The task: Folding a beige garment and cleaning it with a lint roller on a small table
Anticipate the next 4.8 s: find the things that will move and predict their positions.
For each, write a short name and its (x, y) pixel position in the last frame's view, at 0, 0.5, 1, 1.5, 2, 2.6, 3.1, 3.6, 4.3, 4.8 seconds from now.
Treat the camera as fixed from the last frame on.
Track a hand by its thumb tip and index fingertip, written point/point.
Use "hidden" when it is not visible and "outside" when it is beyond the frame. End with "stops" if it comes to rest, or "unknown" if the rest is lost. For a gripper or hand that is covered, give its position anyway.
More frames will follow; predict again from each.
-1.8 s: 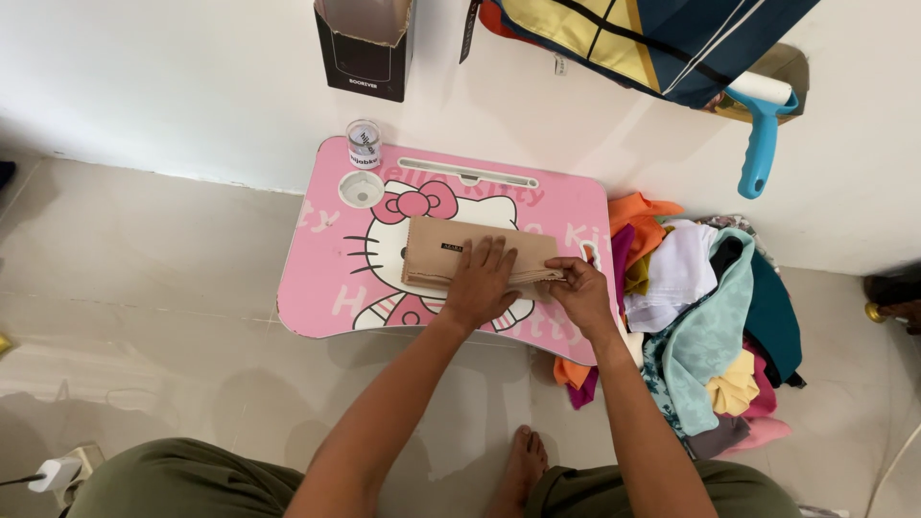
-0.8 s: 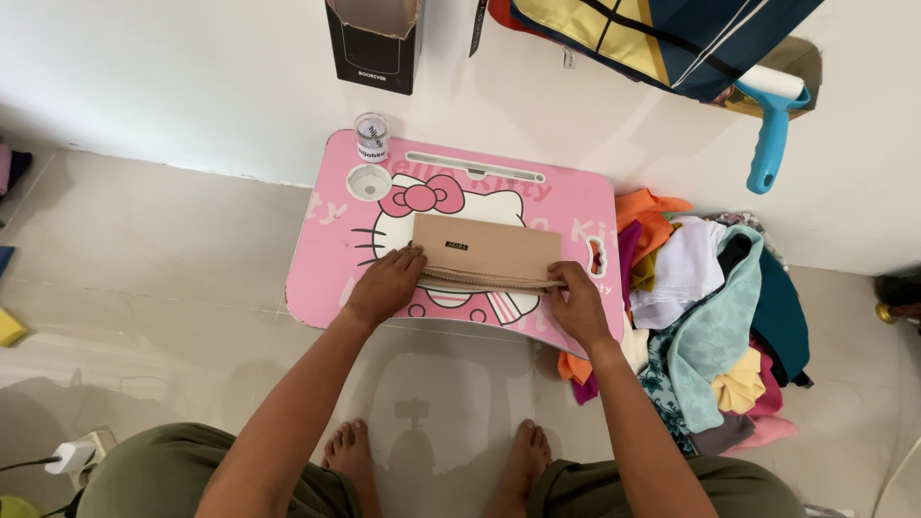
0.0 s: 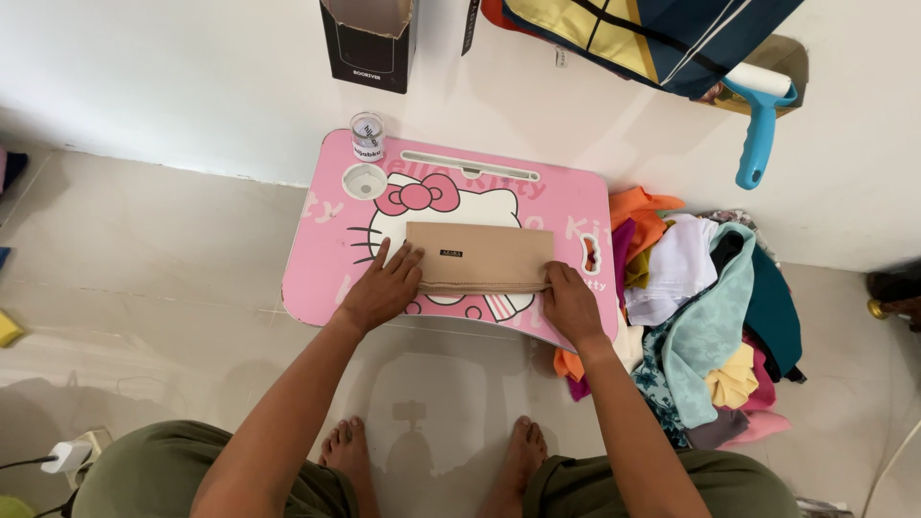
blue lint roller: (761, 115) (761, 115) (761, 115) (761, 115) (761, 115) (830, 82) (487, 232) (568, 253) (440, 262) (559, 255)
left hand: (416, 284)/(411, 275) (419, 286)/(421, 277) (425, 287)/(422, 271) (466, 281)/(447, 231) (468, 288)/(444, 232) (441, 322)/(434, 270) (430, 330)/(425, 283) (421, 333)/(419, 286) (414, 304)/(412, 246) (450, 343)/(468, 291)
right hand: (551, 287)/(548, 278) (554, 284)/(553, 266) (517, 278)/(531, 231) (493, 271)/(504, 230) (605, 253)/(607, 242) (798, 130)/(824, 121) (512, 242)/(508, 223) (589, 263)/(585, 246) (465, 270)/(459, 254) (581, 266)/(577, 249)

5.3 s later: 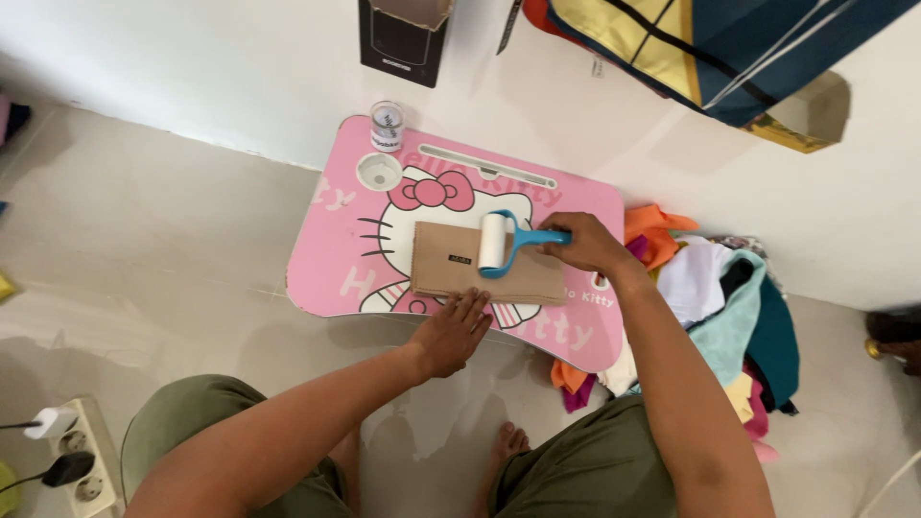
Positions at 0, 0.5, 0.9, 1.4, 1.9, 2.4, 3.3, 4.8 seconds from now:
folded beige garment: (488, 265) (488, 265) (488, 265) (488, 265) (488, 265) (488, 265) (488, 265) (485, 306)
blue lint roller: (521, 239) (457, 221) (576, 253) (505, 264) (484, 254) (596, 289) (837, 135) (799, 155)
left hand: (459, 366)/(487, 318) (453, 364)/(484, 320) (451, 362)/(483, 320) (470, 407)/(511, 372) (469, 387)/(509, 353) (451, 343)/(473, 291) (453, 363)/(484, 296) (474, 316)/(484, 301)
right hand: (539, 249)/(537, 231) (480, 231)/(477, 212) (595, 267)/(595, 250) (529, 273)/(524, 253) (504, 265)/(502, 246) (620, 299)/(617, 281) (811, 155)/(815, 164) (457, 347)/(448, 324)

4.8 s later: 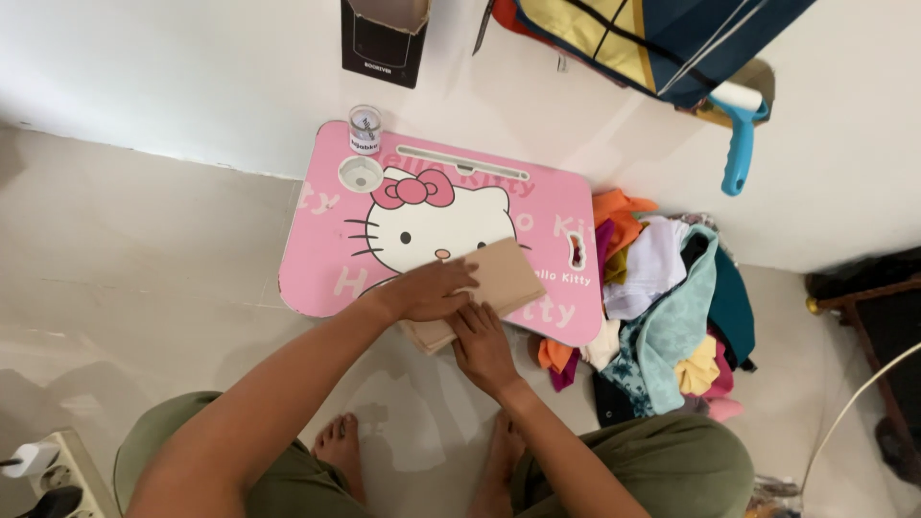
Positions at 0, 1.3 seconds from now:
folded beige garment: (475, 292) (456, 248)
left hand: (470, 297)/(476, 284) (407, 263)/(390, 248)
right hand: (453, 332)/(443, 311) (474, 225)/(458, 205)

